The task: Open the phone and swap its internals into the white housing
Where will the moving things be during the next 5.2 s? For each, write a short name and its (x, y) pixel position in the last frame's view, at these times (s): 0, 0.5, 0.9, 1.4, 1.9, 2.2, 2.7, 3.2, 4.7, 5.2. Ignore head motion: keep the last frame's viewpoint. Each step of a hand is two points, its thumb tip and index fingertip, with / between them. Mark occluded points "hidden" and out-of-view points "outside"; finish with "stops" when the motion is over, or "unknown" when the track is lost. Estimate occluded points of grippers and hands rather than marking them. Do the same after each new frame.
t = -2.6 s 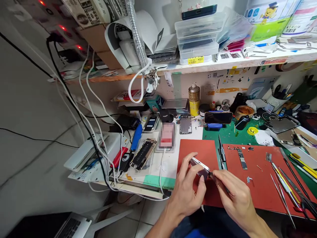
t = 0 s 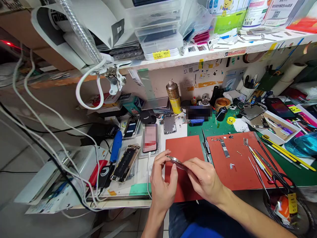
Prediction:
silver smartphone: (178, 163) (176, 163) (179, 165) (184, 167) (185, 169) (185, 168) (185, 169) (185, 170) (182, 164) (173, 158)
left hand: (172, 166)/(171, 160) (175, 166)/(171, 161) (174, 168)/(174, 163) (183, 175)/(186, 168) (183, 175)/(187, 168) (182, 175)/(185, 169) (186, 175)/(186, 169) (188, 174)/(189, 170) (177, 169)/(179, 161) (168, 158)/(168, 156)
right hand: (190, 168)/(180, 167) (186, 165)/(180, 169) (191, 170)/(183, 170) (201, 176)/(191, 172) (205, 178)/(195, 174) (203, 179)/(194, 175) (206, 180)/(196, 176) (204, 181)/(195, 175) (202, 175)/(196, 171) (187, 168)/(180, 161)

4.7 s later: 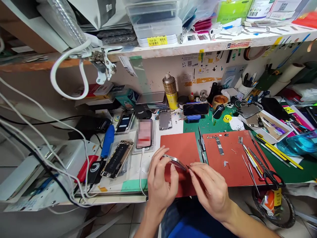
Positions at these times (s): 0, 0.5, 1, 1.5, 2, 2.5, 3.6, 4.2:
silver smartphone: (176, 162) (167, 155) (166, 155) (165, 155) (165, 156) stops
left hand: (170, 167)/(173, 159) (162, 155)/(161, 154) (160, 155)/(159, 154) (161, 155)/(159, 155) (162, 157)/(157, 156) stops
right hand: (196, 173)/(190, 170) (181, 165)/(174, 159) (182, 165)/(174, 159) (179, 166)/(172, 159) (184, 164)/(173, 162) (184, 169)/(173, 164) (178, 170)/(169, 163) (181, 171)/(173, 164)

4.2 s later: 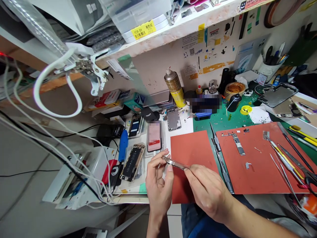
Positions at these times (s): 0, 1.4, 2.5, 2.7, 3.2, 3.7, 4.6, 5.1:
left hand: (169, 164)/(166, 163) (178, 165)/(164, 161) (178, 163)/(163, 162) (178, 163)/(163, 162) (178, 163)/(162, 161) (177, 164)/(162, 161) (177, 164)/(161, 162) (179, 166)/(162, 163)
right hand: (193, 179)/(183, 171) (194, 167)/(186, 171) (195, 175)/(187, 166) (197, 172)/(186, 165) (197, 168)/(187, 166) (194, 164)/(185, 168) (197, 172)/(190, 173) (191, 172)/(184, 169)

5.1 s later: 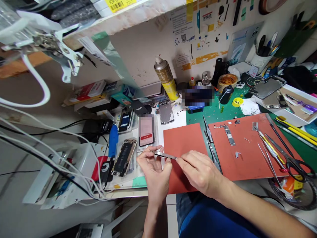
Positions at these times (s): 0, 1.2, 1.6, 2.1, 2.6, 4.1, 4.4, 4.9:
right hand: (183, 164)/(176, 161) (193, 172)/(183, 165) (196, 165)/(184, 161) (195, 162)/(183, 162) (193, 161)/(183, 165) (193, 169)/(184, 163) (195, 163)/(184, 163) (193, 162)/(184, 165)

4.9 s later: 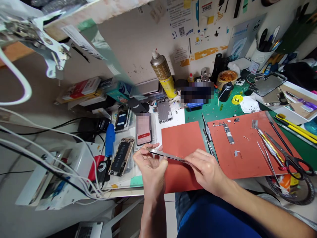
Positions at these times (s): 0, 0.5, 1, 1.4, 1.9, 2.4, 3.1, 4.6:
left hand: (167, 157)/(147, 154) (166, 157)/(146, 154) (165, 157)/(147, 153) (165, 155)/(147, 153) (166, 163)/(154, 157) (167, 166)/(155, 158) (165, 165)/(153, 158) (163, 165)/(150, 159)
right hand: (192, 161)/(182, 164) (189, 160)/(182, 165) (188, 161)/(182, 165) (194, 164)/(183, 163) (184, 167)/(174, 163) (180, 165)/(171, 162) (186, 165)/(178, 163) (191, 168)/(180, 163)

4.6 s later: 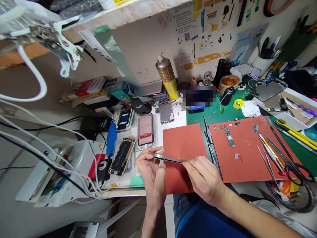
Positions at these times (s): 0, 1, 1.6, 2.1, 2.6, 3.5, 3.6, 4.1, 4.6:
left hand: (165, 166)/(152, 158) (162, 155)/(149, 157) (161, 156)/(147, 158) (160, 151)/(148, 147) (163, 148)/(158, 141) stops
right hand: (192, 169)/(182, 164) (198, 167)/(187, 164) (196, 165)/(186, 167) (195, 165)/(187, 163) (193, 161)/(182, 158) (192, 159)/(183, 160) (191, 159)/(184, 161) (195, 161)/(184, 158) (191, 159)/(184, 160)

